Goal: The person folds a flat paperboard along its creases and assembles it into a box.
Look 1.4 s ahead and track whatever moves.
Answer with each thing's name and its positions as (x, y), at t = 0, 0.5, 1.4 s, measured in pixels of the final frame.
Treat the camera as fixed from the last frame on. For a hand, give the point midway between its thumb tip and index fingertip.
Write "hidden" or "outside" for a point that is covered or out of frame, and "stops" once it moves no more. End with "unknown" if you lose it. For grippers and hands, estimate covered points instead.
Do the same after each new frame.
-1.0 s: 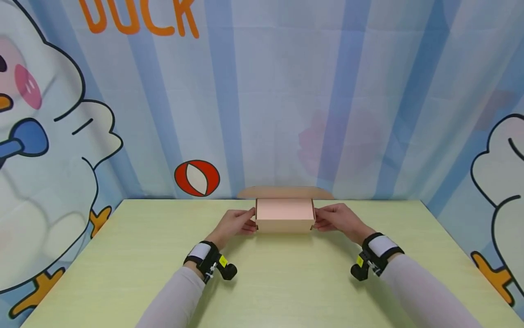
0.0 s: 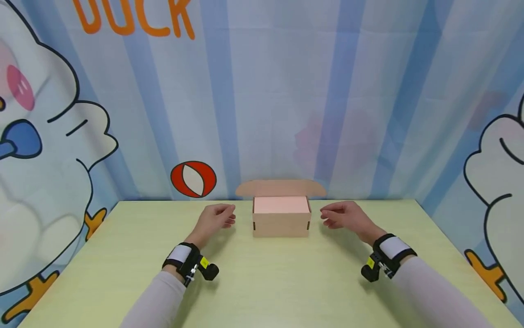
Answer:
left hand: (238, 204) (236, 187) (248, 184)
right hand: (318, 208) (321, 185) (315, 185)

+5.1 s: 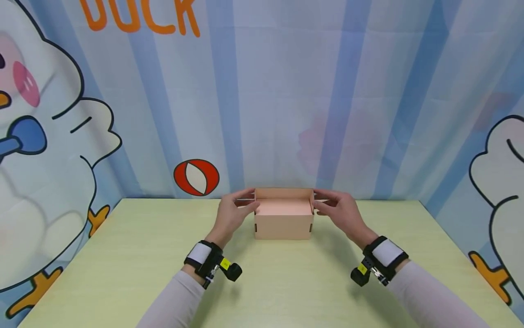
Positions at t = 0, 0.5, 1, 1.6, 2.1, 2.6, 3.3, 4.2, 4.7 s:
left hand: (258, 193) (260, 193) (262, 198) (261, 202) (261, 204) stops
right hand: (309, 193) (305, 192) (307, 195) (306, 198) (305, 202) (305, 206) stops

